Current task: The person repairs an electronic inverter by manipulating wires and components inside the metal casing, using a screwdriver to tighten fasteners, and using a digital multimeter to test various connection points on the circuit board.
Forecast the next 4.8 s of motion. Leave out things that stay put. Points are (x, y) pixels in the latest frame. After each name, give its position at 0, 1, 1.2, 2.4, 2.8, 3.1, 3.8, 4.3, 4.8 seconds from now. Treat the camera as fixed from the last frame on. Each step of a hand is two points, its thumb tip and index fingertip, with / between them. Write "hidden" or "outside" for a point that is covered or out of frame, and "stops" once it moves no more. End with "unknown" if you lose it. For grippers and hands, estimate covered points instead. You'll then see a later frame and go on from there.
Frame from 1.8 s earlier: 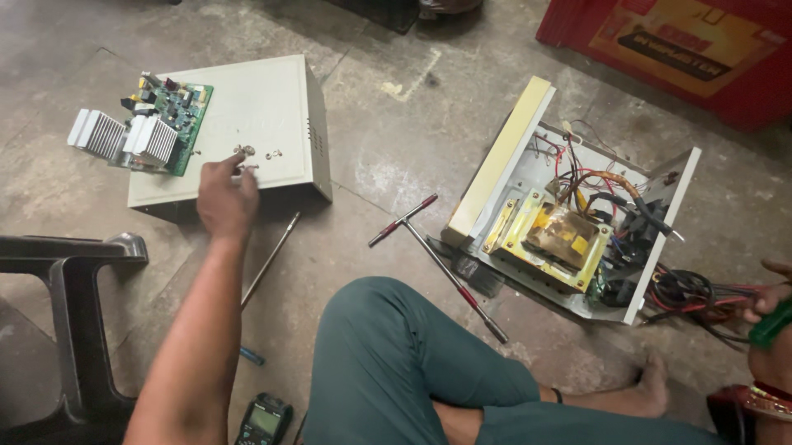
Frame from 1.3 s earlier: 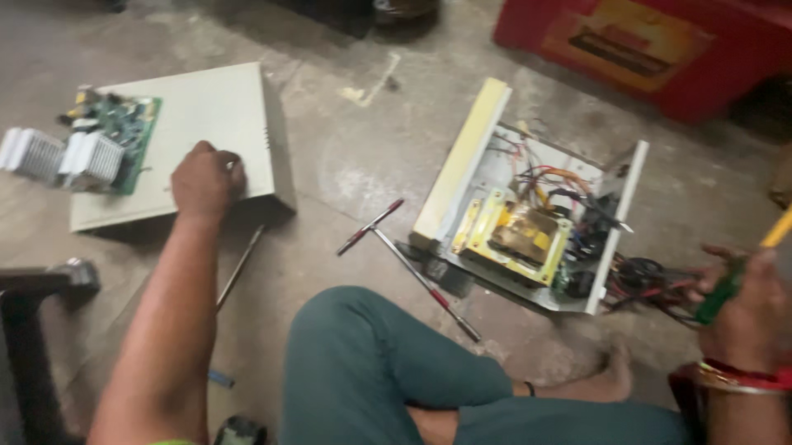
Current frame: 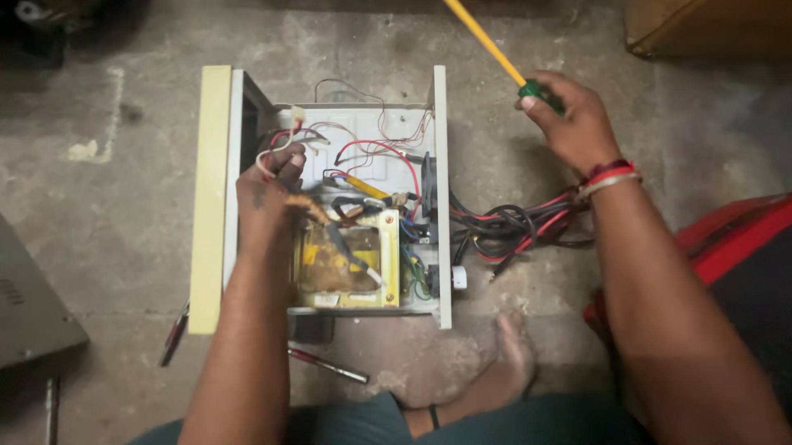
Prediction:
yellow screwdriver with green handle: (501, 59) (401, 80) (401, 79) (392, 84) (392, 84) (394, 89) (394, 82) (393, 86) (392, 88)
left hand: (301, 162)/(302, 153) (282, 104)/(293, 102) (284, 100)/(292, 98) (279, 97)/(290, 92) (280, 102)/(282, 101) (286, 109)/(294, 106) (278, 105)/(290, 97) (281, 115)/(288, 101) (276, 109)/(285, 100)
right hand: (524, 103)/(525, 82) (465, 81)/(456, 68) (465, 82)/(456, 66) (462, 86)/(456, 66) (457, 84)/(452, 65) (454, 85)/(452, 68) (455, 75)/(443, 68) (453, 79)/(441, 71) (452, 81)/(442, 74)

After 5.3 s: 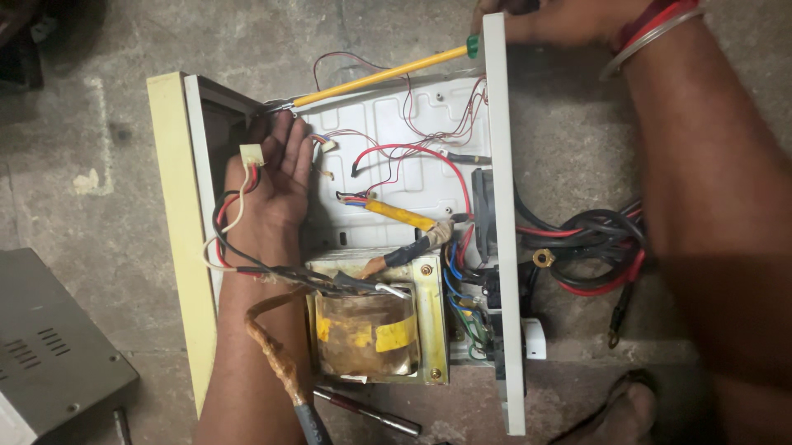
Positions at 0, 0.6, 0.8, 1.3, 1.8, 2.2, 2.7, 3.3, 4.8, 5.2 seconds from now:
left hand: (257, 140)/(264, 116) (302, 110)/(323, 100) (312, 113)/(321, 93) (306, 110)/(324, 102) (301, 105)/(320, 101) (297, 104)/(316, 100) (298, 100)/(319, 100) (298, 101)/(320, 103) (272, 130)/(275, 114) (274, 127)/(279, 117)
right hand: (488, 34)/(478, 20) (502, 43)/(493, 23) (503, 44)/(491, 19) (504, 49)/(490, 24) (500, 33)/(487, 29) (504, 52)/(493, 38) (502, 24)/(492, 32) (503, 34)/(495, 23) (519, 16)/(509, 33) (521, 4)/(520, 39)

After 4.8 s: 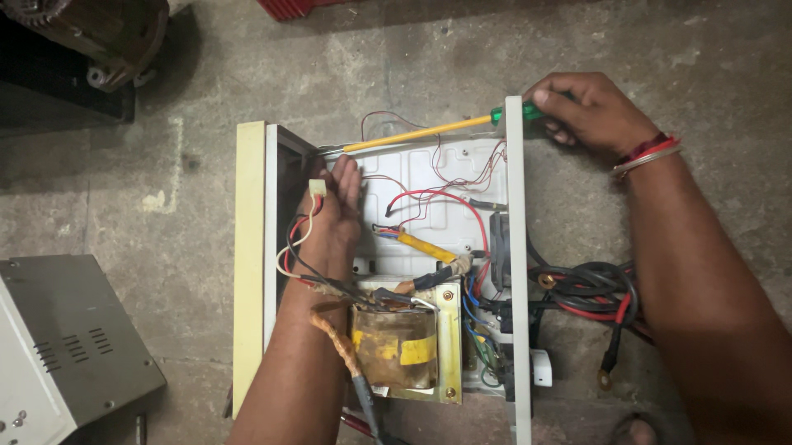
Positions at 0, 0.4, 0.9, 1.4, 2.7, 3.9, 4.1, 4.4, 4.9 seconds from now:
left hand: (324, 172)/(328, 160) (327, 169)/(331, 162) (322, 174)/(328, 167) (319, 172)/(328, 164) (306, 205)/(340, 186) (196, 399)/(193, 389) (196, 402)/(196, 386) (211, 381)/(187, 381) (206, 382)/(200, 362)
right hand: (537, 99)/(528, 111) (538, 91)/(537, 116) (527, 113)/(525, 108) (529, 117)/(527, 107) (538, 94)/(533, 82) (528, 95)/(534, 62) (525, 100)/(530, 75) (528, 99)/(535, 70) (522, 104)/(526, 77)

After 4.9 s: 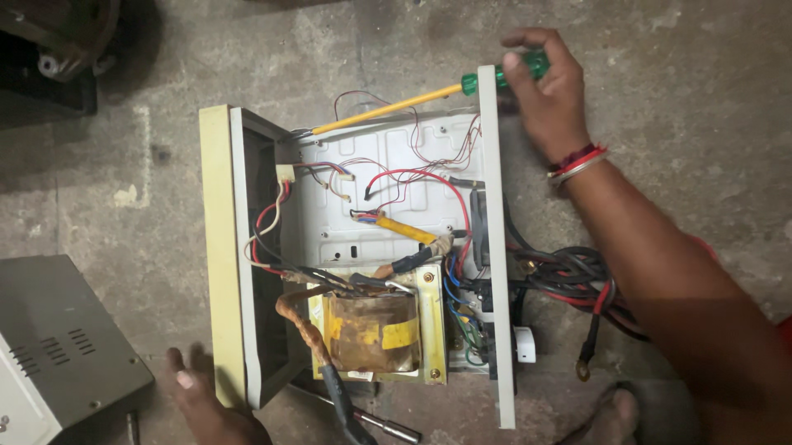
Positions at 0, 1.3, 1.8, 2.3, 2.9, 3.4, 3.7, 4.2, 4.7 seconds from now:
left hand: (181, 372)/(176, 350) (274, 360)/(255, 324) (273, 353)/(249, 322) (273, 359)/(254, 321) (275, 364)/(262, 332) (273, 365)/(260, 334) (269, 367)/(257, 339) (273, 366)/(258, 336) (256, 197)/(259, 175)
right hand: (504, 65)/(509, 34) (508, 65)/(507, 47) (506, 74)/(515, 66) (515, 61)/(522, 76) (513, 67)/(518, 77) (507, 81)/(512, 70) (503, 86)/(507, 68) (501, 75)/(504, 70) (502, 104)/(502, 77)

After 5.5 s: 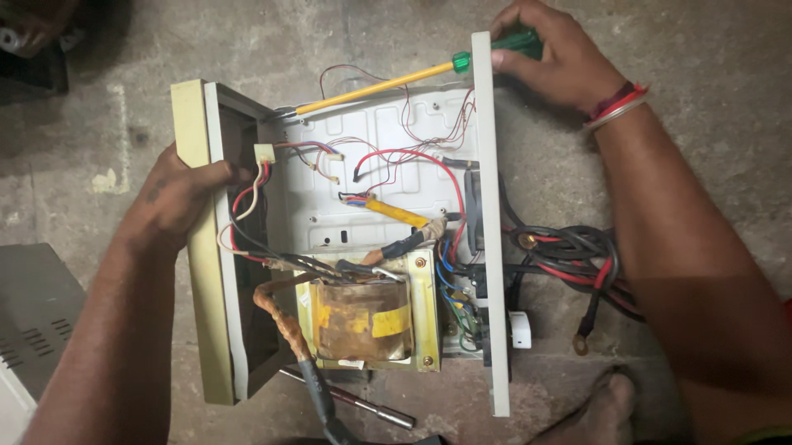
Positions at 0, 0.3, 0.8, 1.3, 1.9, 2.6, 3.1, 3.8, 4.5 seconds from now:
yellow screwdriver with green handle: (408, 78) (409, 78) (410, 73) (409, 80) (403, 75) (407, 78) (404, 77) (639, 172) (696, 169)
open inverter casing with transformer: (346, 230) (345, 229) (347, 229) (345, 233) (338, 234) (335, 230) (332, 244) outside outside
dark mobile phone: hidden hidden hidden hidden hidden hidden hidden (290, 436) (316, 431)
left hand: (233, 174)/(245, 155) (233, 175)/(246, 156) (234, 173)/(246, 153) (236, 176)/(247, 157) (227, 173)/(239, 156) (225, 173)/(237, 157) (235, 165)/(245, 155) (194, 401)/(181, 352) (335, 444)/(323, 399)
right hand: (499, 57)/(501, 39) (491, 51)/(497, 47) (508, 32)/(513, 44) (501, 46)/(510, 41) (500, 45)/(497, 32) (499, 59)/(494, 44) (495, 31)/(506, 66) (684, 196)/(671, 195) (708, 228)/(743, 204)

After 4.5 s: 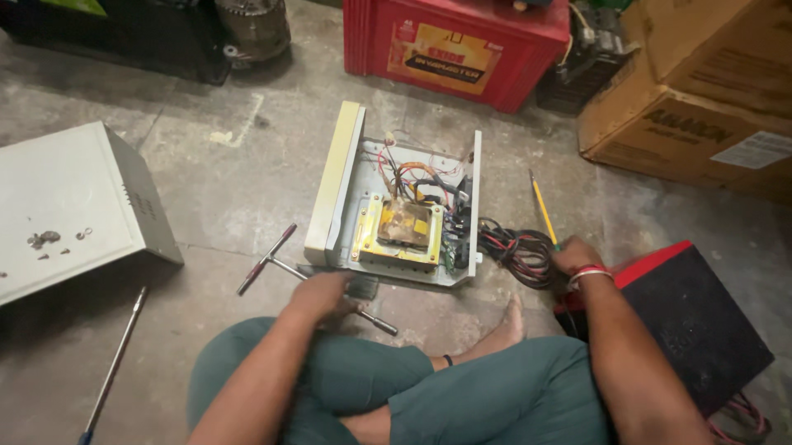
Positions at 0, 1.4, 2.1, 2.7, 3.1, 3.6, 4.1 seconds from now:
yellow screwdriver with green handle: (547, 220) (530, 245) stops
black digital multimeter: hidden hidden hidden outside outside (224, 318) (420, 310)
left hand: (356, 306)/(350, 287) (371, 298)/(369, 295) (375, 284)/(378, 262) (88, 267)/(83, 264) (148, 444)/(95, 413) (286, 365)/(204, 223) (428, 300)/(424, 275)
right hand: (551, 251)/(563, 250) (474, 311)/(472, 289) (560, 268)/(563, 264) (503, 270)/(509, 275) (417, 305)/(421, 300) (320, 427)/(324, 306) (432, 317)/(437, 306)

